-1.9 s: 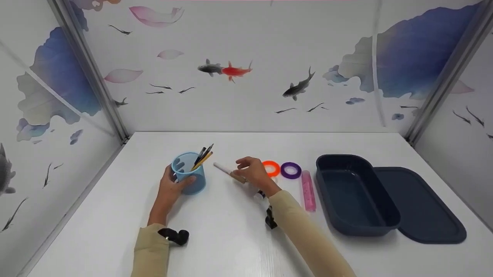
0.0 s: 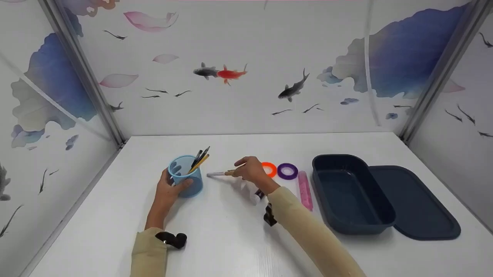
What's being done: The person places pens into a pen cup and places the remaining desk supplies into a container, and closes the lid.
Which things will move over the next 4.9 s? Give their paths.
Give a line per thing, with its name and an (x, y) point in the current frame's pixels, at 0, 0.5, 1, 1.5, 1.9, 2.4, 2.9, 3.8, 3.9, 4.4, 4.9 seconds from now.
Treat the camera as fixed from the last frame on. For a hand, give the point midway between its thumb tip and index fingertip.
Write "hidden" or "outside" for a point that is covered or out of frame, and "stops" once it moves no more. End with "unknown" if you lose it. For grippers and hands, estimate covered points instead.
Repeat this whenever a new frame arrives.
white pen with tan cap: hidden (224, 170) (227, 162) (216, 157) (209, 154) (202, 159) (199, 163) (193, 169) (193, 168) (189, 172) (189, 172)

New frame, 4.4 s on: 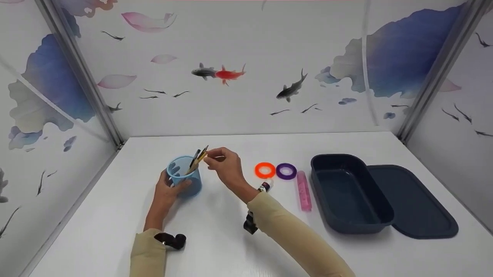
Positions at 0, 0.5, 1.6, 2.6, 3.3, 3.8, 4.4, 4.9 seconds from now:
left hand: (186, 173) (186, 174) (185, 174) (185, 174) (184, 175) (183, 175) (170, 173) (162, 159)
right hand: (210, 158) (225, 161) (300, 167) (360, 156) (379, 169) (379, 178) (376, 182) (376, 182)

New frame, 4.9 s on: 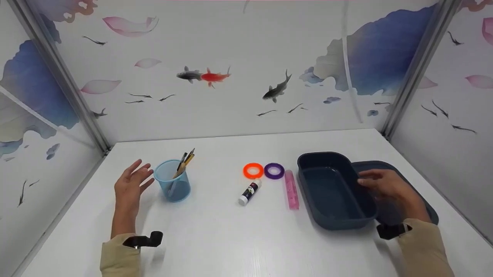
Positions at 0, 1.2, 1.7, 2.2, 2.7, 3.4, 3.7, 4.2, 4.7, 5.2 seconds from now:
black and white glue stick: (250, 192) (250, 192) (250, 192) (250, 192) (250, 192) (250, 192) (250, 193) (255, 190) (275, 179) (290, 179)
left hand: (149, 164) (197, 156) (228, 166) (244, 168) (251, 176) (259, 183) (258, 185) (264, 183) (282, 174) (297, 171)

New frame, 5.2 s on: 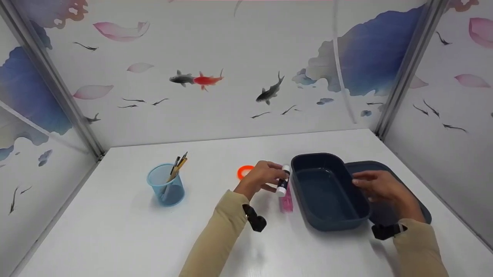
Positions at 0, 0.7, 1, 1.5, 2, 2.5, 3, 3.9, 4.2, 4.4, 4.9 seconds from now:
black and white glue stick: (283, 181) (318, 177) (332, 182) (340, 193) (340, 201) (349, 202) stops
left hand: (290, 173) (320, 170) (334, 174) (342, 187) (335, 192) (341, 185) (326, 178) (295, 171) (287, 169) (285, 170) (287, 174)

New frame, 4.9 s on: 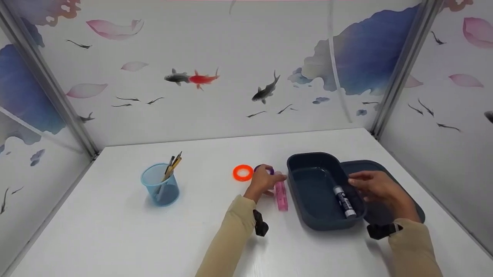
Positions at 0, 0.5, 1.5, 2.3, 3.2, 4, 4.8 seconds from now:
pink glue tube: (280, 192) (280, 192) (279, 192) (278, 193) (292, 181) (329, 191) (336, 204)
left hand: (283, 173) (285, 176) (283, 181) (282, 182) (295, 169) (328, 179) (328, 185)

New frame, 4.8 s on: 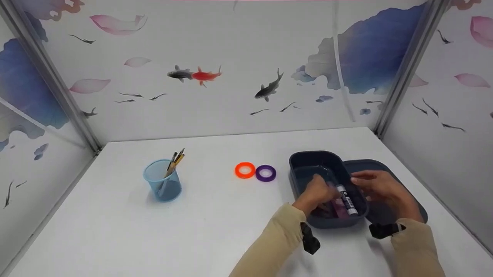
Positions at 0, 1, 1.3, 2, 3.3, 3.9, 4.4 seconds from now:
left hand: (330, 183) (310, 154) (295, 149) (271, 151) (245, 161) (247, 164) (249, 167)

